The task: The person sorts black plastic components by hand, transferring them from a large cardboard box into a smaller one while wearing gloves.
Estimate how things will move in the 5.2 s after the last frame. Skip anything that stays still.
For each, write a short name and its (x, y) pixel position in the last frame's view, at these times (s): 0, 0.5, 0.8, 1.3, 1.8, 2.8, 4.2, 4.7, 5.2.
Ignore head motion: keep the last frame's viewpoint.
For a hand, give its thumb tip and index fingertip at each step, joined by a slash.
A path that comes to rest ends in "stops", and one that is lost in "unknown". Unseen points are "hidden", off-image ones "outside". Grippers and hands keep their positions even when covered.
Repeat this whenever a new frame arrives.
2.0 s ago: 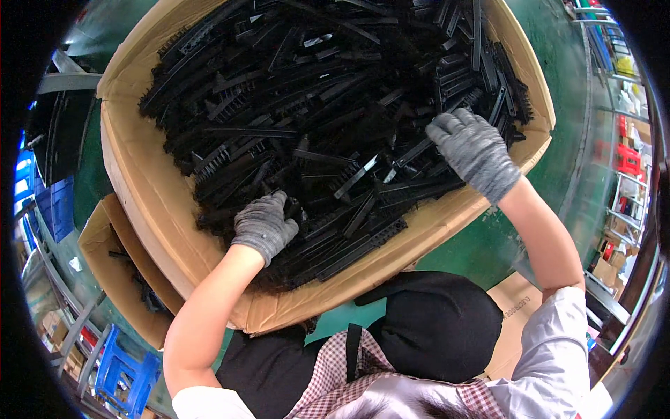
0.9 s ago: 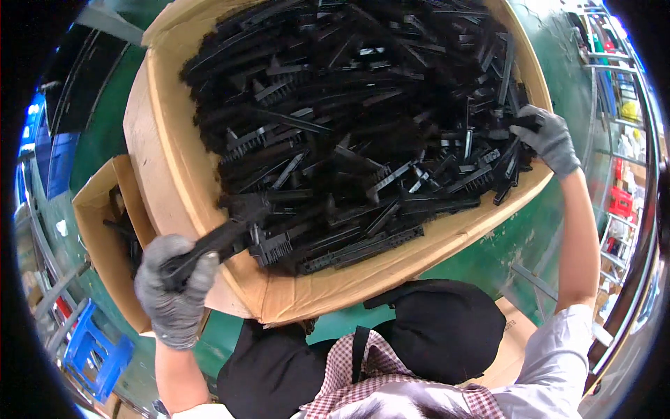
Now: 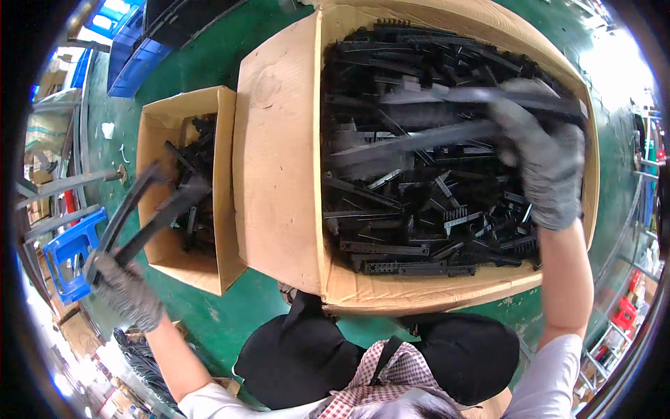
bunch of black plastic toothed strips: hidden hidden hidden hidden (383, 174) (320, 180) hidden hidden hidden
left hand: (98, 251)/(105, 250) (178, 236)/(170, 224) (387, 216)/(392, 203) (380, 203)/(380, 194) (374, 206)/(372, 195) (291, 166)/(272, 155) (123, 255)/(117, 246) (379, 246)/(386, 236) (373, 220)/(378, 210)
right hand: (500, 104)/(498, 96) (369, 131)/(365, 123) (497, 195)/(496, 192) (490, 213)/(486, 203) (475, 212)/(472, 209) (418, 262)/(416, 250) (325, 167)/(318, 165) (437, 277)/(434, 271) (429, 281)/(423, 272)

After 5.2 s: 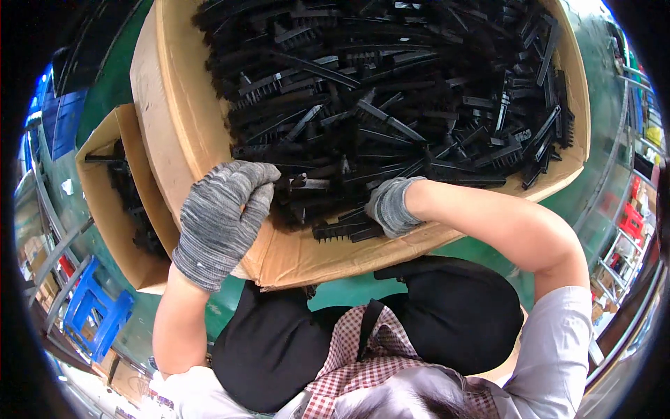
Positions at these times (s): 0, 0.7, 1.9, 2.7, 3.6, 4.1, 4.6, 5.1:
bunch of black plastic toothed strips: (354, 225) (529, 120) (508, 107) (93, 244) hidden hidden hidden hidden
bunch of black plastic toothed strips: hidden hidden (307, 72) (120, 265) hidden hidden hidden hidden
bunch of black plastic toothed strips: hidden hidden hidden hidden hidden hidden (456, 167) (540, 125)
left hand: (268, 187)/(271, 173) (405, 135)/(406, 130) (314, 92)/(305, 44) (119, 281)/(100, 268) (355, 173)/(356, 158) (392, 185)/(391, 171) (389, 177)/(383, 170) (348, 169)/(339, 164)
right hand: (393, 227)/(385, 215) (551, 176)/(537, 141) (515, 112)/(494, 102) (93, 245)/(111, 221) (479, 184)/(468, 167) (479, 177)/(468, 162) (478, 188)/(469, 168) (540, 139)/(527, 143)

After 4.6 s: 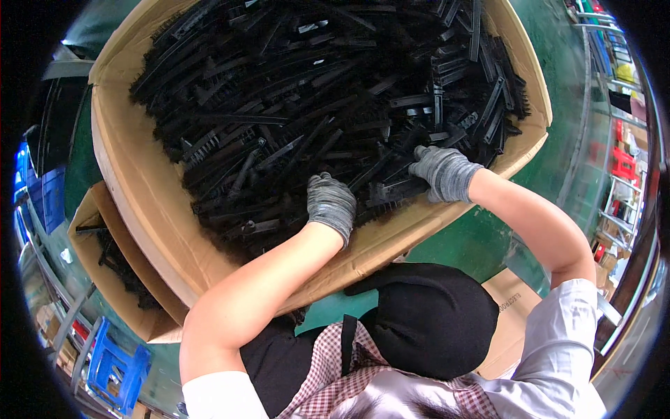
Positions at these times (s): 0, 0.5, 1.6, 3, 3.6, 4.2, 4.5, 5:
bunch of black plastic toothed strips: (403, 173) (462, 112) hidden hidden hidden hidden hidden hidden
bunch of black plastic toothed strips: hidden hidden hidden hidden (426, 133) (392, 115) (214, 179) hidden
bunch of black plastic toothed strips: hidden hidden hidden (354, 203) (350, 205) (230, 201) (108, 280) hidden
left hand: (337, 199)/(332, 194) (282, 209)/(275, 205) (112, 321)/(105, 312) (333, 216)/(330, 195) (328, 206)/(326, 197) (213, 261)/(234, 224) (114, 317)/(119, 269) (119, 327)/(113, 322)
right hand: (431, 188)/(418, 170) (461, 129)/(455, 135) (189, 254)/(202, 239) (391, 175)/(387, 165) (460, 146)/(457, 120) (405, 139)/(399, 127) (209, 202)/(230, 194) (104, 264)/(118, 240)

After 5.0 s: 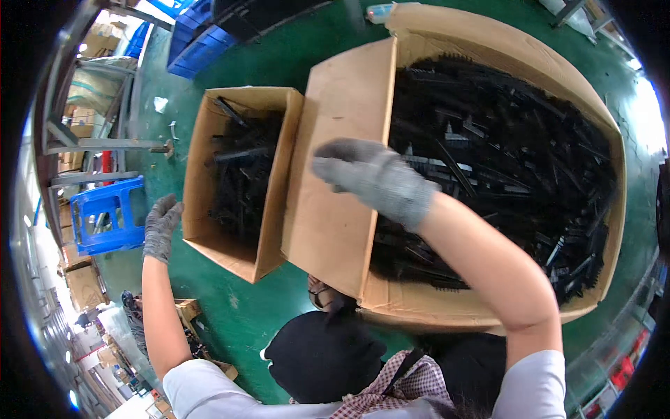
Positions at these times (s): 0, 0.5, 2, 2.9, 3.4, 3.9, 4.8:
black plastic toothed strips: hidden hidden (504, 301) (604, 277) (607, 276) (563, 232) hidden
bunch of black plastic toothed strips: hidden hidden hidden hidden (463, 227) (384, 110) hidden
left hand: (182, 208)/(175, 197) (427, 234)/(434, 226) (492, 254)/(492, 250) (484, 261)/(488, 252) (480, 243)/(481, 239) (325, 141)/(325, 124) (173, 173)/(171, 156)
right hand: (320, 164)/(328, 158) (520, 281)/(517, 276) (524, 303)/(517, 290) (593, 274)/(595, 271) (597, 275)/(599, 270) (580, 218)/(572, 222) (478, 205)/(475, 207)

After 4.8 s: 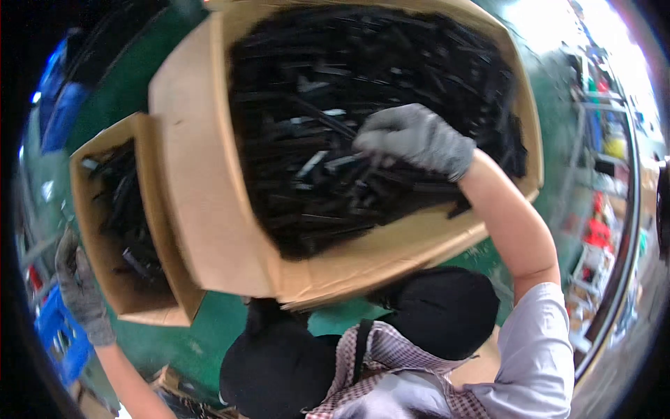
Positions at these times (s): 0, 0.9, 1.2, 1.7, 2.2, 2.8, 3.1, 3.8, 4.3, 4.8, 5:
bunch of black plastic toothed strips: hidden hidden hidden (368, 155) (275, 155) (98, 264) hidden hidden hidden hidden hidden
bunch of black plastic toothed strips: hidden hidden hidden hidden (408, 227) (300, 112) hidden hidden hidden hidden hidden
left hand: (77, 248)/(70, 231) (370, 166)/(367, 161) (367, 161)/(364, 157) (363, 169)/(361, 151) (269, 151)/(262, 134) (85, 267)/(77, 258) (97, 273)/(72, 262) (336, 127)/(341, 118) (318, 126)/(316, 122) (313, 142)/(311, 136) (319, 142)/(319, 137)
right hand: (364, 148)/(364, 151) (420, 202)/(416, 200) (405, 218)/(403, 217) (402, 218)/(397, 215) (416, 215)/(408, 211) (306, 83)/(288, 91) (144, 238)/(156, 174) (414, 117)/(402, 94) (408, 110)/(397, 93) (406, 109)/(402, 99) (406, 109)/(405, 105)

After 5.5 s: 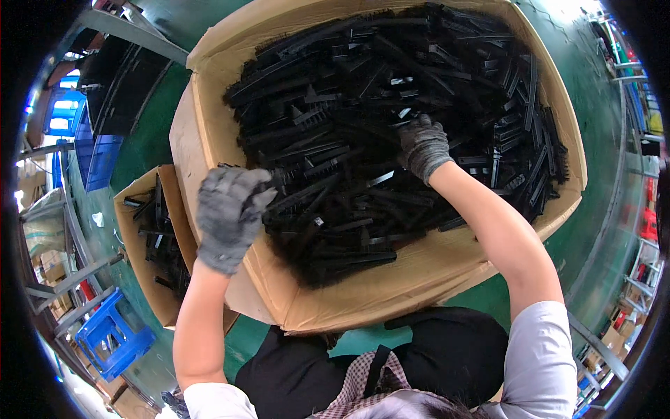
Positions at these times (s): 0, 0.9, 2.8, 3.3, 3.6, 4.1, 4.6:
bunch of black plastic toothed strips: (288, 173) (135, 239) hidden hidden hidden hidden hidden
bunch of black plastic toothed strips: (406, 128) (352, 159) hidden hidden hidden hidden hidden
black plastic toothed strip: hidden hidden hidden hidden hidden (407, 162) (419, 155)
left hand: (273, 191)/(266, 179) (104, 271)/(112, 265) (335, 176)/(330, 154) (334, 162)/(330, 155) (332, 175)/(331, 168) (327, 154)/(322, 131) (326, 142)/(325, 140)
right hand: (406, 147)/(408, 128) (385, 192)/(392, 195) (413, 141)/(408, 132) (413, 152)/(411, 148) (421, 153)/(418, 149) (449, 166)/(444, 149) (450, 163)/(446, 142)

